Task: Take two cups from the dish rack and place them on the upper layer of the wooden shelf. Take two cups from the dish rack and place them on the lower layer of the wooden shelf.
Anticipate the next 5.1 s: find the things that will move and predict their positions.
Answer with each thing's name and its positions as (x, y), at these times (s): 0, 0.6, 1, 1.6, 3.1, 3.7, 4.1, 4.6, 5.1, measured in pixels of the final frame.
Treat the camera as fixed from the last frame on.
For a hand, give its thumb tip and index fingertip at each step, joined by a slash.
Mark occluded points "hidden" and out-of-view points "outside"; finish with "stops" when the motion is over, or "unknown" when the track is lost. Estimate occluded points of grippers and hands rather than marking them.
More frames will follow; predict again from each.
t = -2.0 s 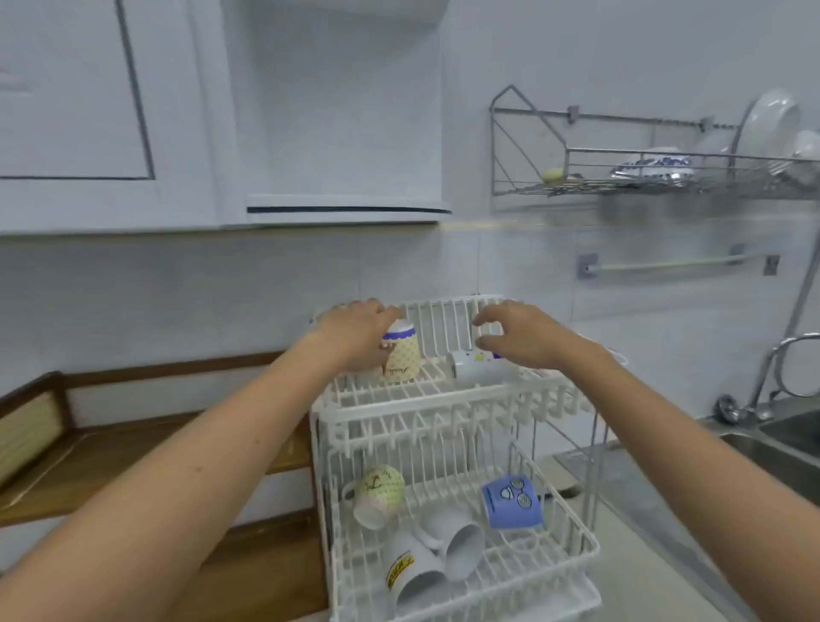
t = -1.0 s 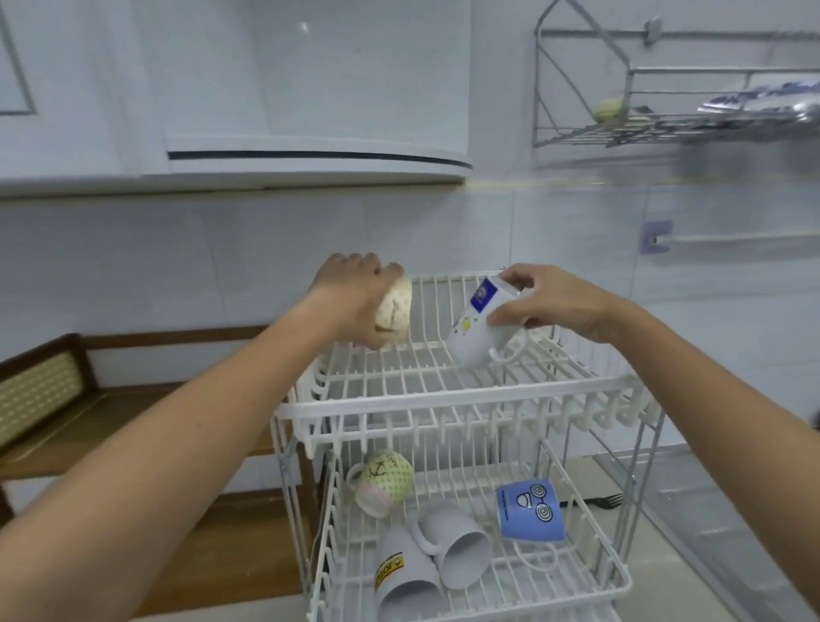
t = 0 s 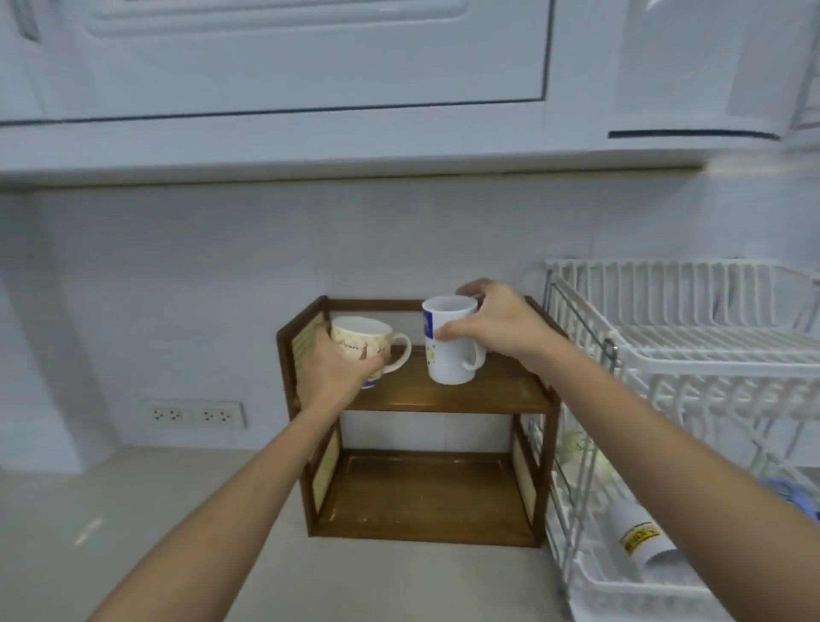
tall white mug with blue label: (450, 340) (413, 349) (405, 349) stops
white mug with yellow logo: (644, 537) (644, 537) (644, 537) (644, 537) (644, 537) (648, 556) (657, 535) (668, 521) (435, 547)
blue cartoon face mug: (792, 498) (792, 498) (792, 498) (792, 498) (792, 498) (752, 504) (756, 494) (818, 516) (606, 570)
left hand: (392, 348)/(339, 330) (375, 344)/(327, 331) (369, 350)/(327, 329) (360, 356)/(327, 334) (606, 527)/(670, 512) (607, 562)/(654, 516) (630, 558)/(644, 495) (701, 583)/(656, 483) (455, 583)/(409, 519)
right hand: (433, 332)/(456, 294) (403, 352)/(417, 317) (394, 349)/(405, 318) (405, 353)/(424, 327) (705, 506)/(699, 490) (778, 549)/(744, 475) (770, 521)/(743, 455) outside/(770, 456) (609, 619)/(544, 501)

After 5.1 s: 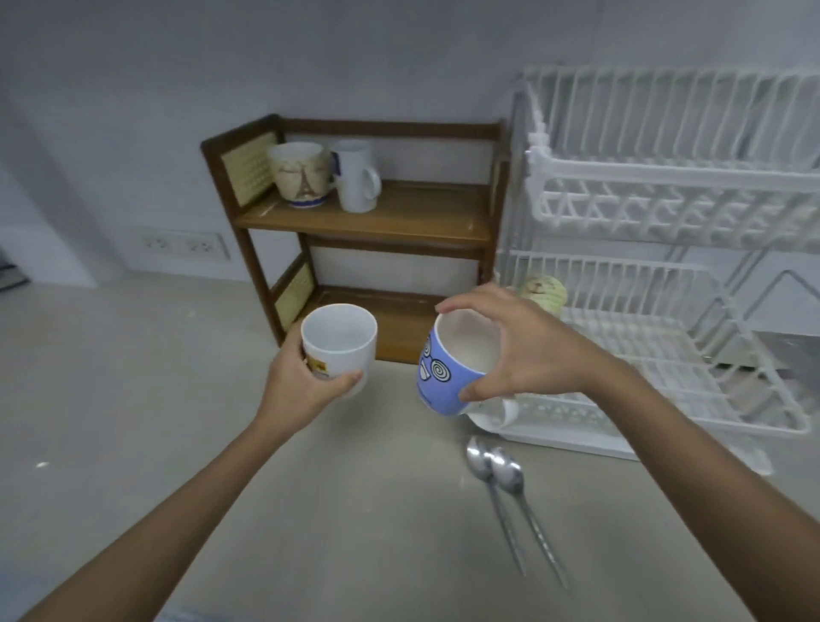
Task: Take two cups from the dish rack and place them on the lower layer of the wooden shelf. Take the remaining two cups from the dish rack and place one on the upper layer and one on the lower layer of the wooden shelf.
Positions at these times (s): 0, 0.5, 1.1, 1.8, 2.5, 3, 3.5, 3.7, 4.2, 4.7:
white mug with yellow logo: (340, 348) (292, 320) (314, 292) (312, 297) stops
blue cartoon face mug: (456, 363) (359, 322) (358, 307) stops
plain white mug: (583, 360) (583, 360) (583, 360) (583, 360) (583, 360) (583, 360) (551, 369) (554, 362) (538, 322) (543, 331)
left hand: (353, 374)/(318, 325) (307, 331)/(272, 307) (327, 306)/(295, 286) (324, 310)/(289, 288) (408, 386)/(437, 369) (533, 343)/(573, 320) (543, 339)/(603, 352) (538, 347)/(595, 335) (564, 351)/(535, 286) (576, 361)/(541, 292)
right hand: (447, 397)/(422, 309) (344, 339)/(351, 285) (345, 315)/(356, 273) (353, 316)/(359, 276) (496, 369)/(488, 350) (624, 354)/(612, 340) (604, 325)/(599, 326) (591, 320)/(589, 321) (535, 277)/(540, 303) (537, 286)/(541, 298)

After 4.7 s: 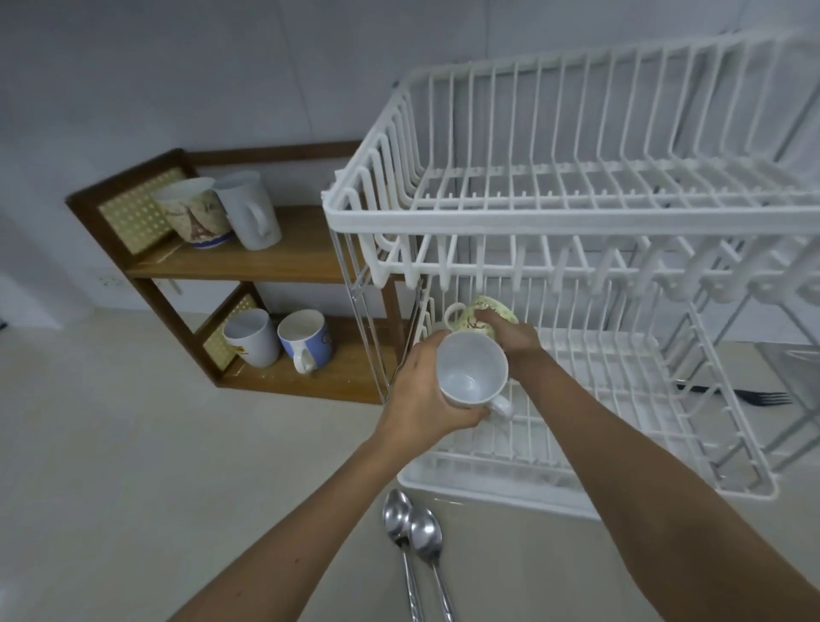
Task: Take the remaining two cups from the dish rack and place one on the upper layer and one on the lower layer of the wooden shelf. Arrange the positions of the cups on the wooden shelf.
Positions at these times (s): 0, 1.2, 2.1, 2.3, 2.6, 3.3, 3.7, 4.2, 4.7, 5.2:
plain white mug: (471, 371) (209, 405) (283, 336) (292, 331) (321, 329) (366, 338) (360, 340) stops
green patterned anchor mug: (487, 317) (235, 372) (322, 208) (310, 207) stops
left hand: (491, 415)/(455, 331) (233, 429)/(209, 370) (290, 354)/(281, 309) (300, 348)/(290, 307) (332, 340)/(314, 306) (380, 353)/(352, 322) (358, 360)/(341, 324) (155, 285)/(159, 257) (199, 202)/(187, 175) (190, 210)/(193, 175)
right hand: (473, 315)/(487, 324) (198, 406)/(268, 321) (292, 212)/(352, 183) (298, 226)/(349, 190) (330, 397)/(357, 363) (314, 462)/(358, 427) (313, 463)/(357, 427) (260, 330)/(258, 319) (203, 197)/(260, 178) (217, 207)/(253, 168)

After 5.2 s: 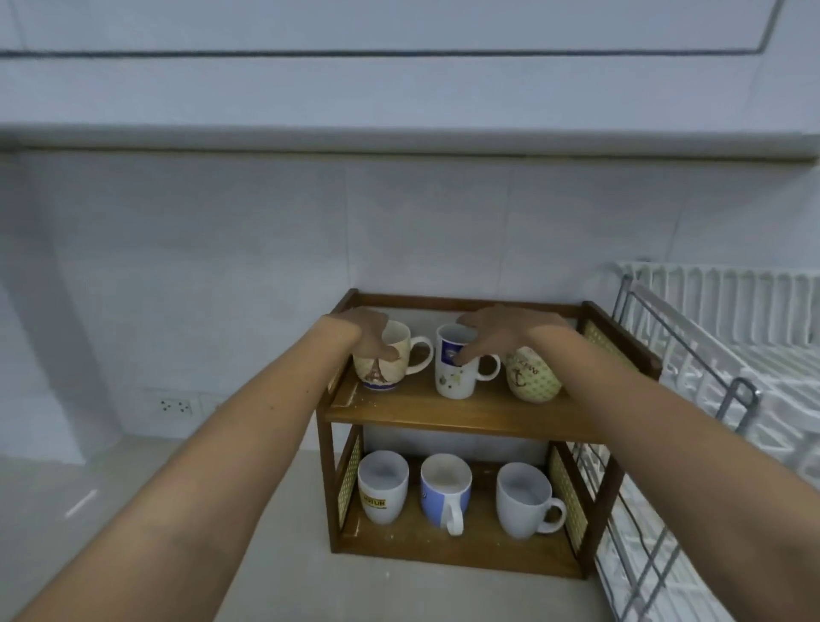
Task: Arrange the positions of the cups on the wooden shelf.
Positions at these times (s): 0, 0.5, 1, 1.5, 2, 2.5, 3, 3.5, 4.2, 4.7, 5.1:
cream Eiffel Tower mug: (382, 358) (382, 361) (375, 339) (375, 339) (375, 339) (375, 339) (384, 360) (390, 357) (390, 349) stops
tall white mug with blue label: (456, 363) (458, 364) (460, 365) (467, 366) (466, 369) (467, 366) (465, 363) (470, 361) (474, 353) stops
green patterned anchor mug: (533, 372) (533, 372) (545, 370) (561, 377) (551, 375) stops
left hand: (398, 354)/(383, 318) (409, 346)/(397, 323) (488, 349)/(470, 315) (493, 353)/(473, 316) (488, 353)/(475, 321) (486, 348)/(470, 306) (408, 348)/(385, 322) (409, 348)/(388, 322) (419, 435)/(428, 417) (393, 481)/(379, 445) (407, 483)/(380, 455)
right hand: (451, 358)/(458, 320) (446, 345)/(463, 316) (517, 361)/(522, 324) (523, 344)/(563, 334) (514, 357)/(539, 330) (517, 344)/(537, 321) (453, 350)/(467, 312) (457, 350)/(467, 313) (484, 391)/(478, 390) (444, 491)/(459, 456) (427, 490)/(453, 474)

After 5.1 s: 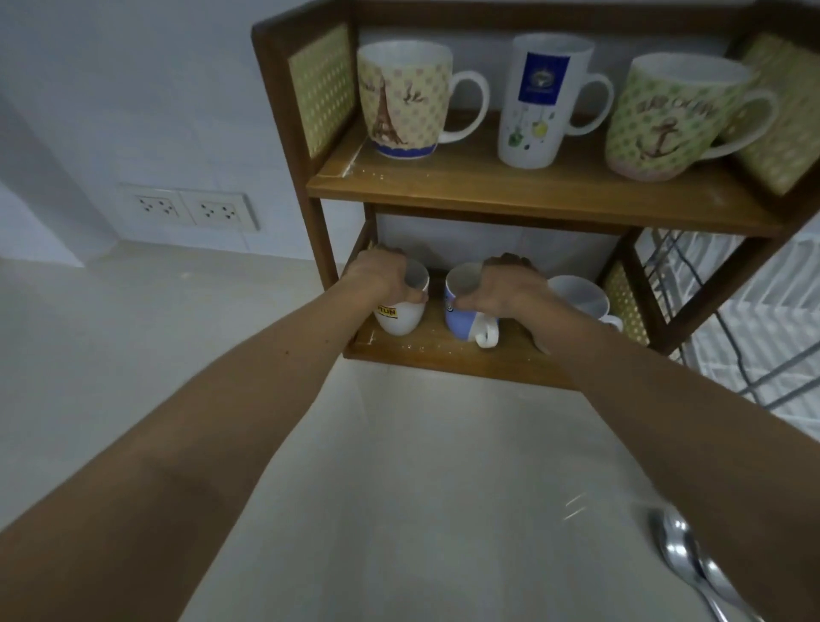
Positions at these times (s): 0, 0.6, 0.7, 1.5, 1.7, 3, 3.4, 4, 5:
white mug with yellow logo: (401, 303) (405, 298) (406, 296) (415, 297) (413, 297) (413, 297) (417, 298) (412, 296) (400, 289)
plain white mug: (575, 307) (575, 307) (575, 307) (575, 307) (570, 319) (569, 317) (561, 323) (561, 323) (570, 315)
left hand: (428, 294)/(397, 264) (411, 301)/(412, 248) (414, 298)/(412, 247) (427, 301)/(420, 241) (484, 306)/(475, 250) (499, 297)/(481, 249) (431, 297)/(425, 246) (425, 295)/(422, 246) (496, 343)/(510, 286)
right hand: (451, 302)/(485, 287) (454, 307)/(478, 275) (456, 308)/(475, 270) (495, 257)/(514, 244) (530, 304)/(570, 287) (542, 315)/(560, 277) (465, 310)/(487, 270) (472, 313)/(481, 268) (552, 317)/(575, 272)

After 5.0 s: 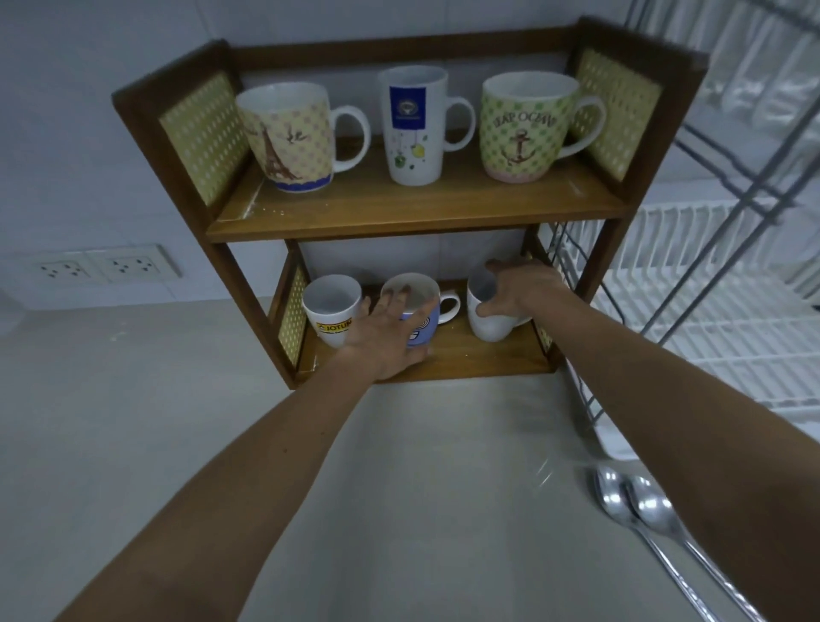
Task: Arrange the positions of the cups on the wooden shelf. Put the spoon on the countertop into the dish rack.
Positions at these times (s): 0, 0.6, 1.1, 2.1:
metal spoon: (644, 535) (644, 535) (644, 535) (669, 575)
metal spoon: (683, 539) (683, 539) (651, 511) (688, 473)
left hand: (430, 345)/(433, 290) (495, 458)/(482, 402) (662, 608)/(670, 584) (708, 605)/(706, 607)
right hand: (476, 312)/(490, 266) (548, 461)/(549, 408) (706, 578)/(693, 540) (793, 530)/(819, 543)

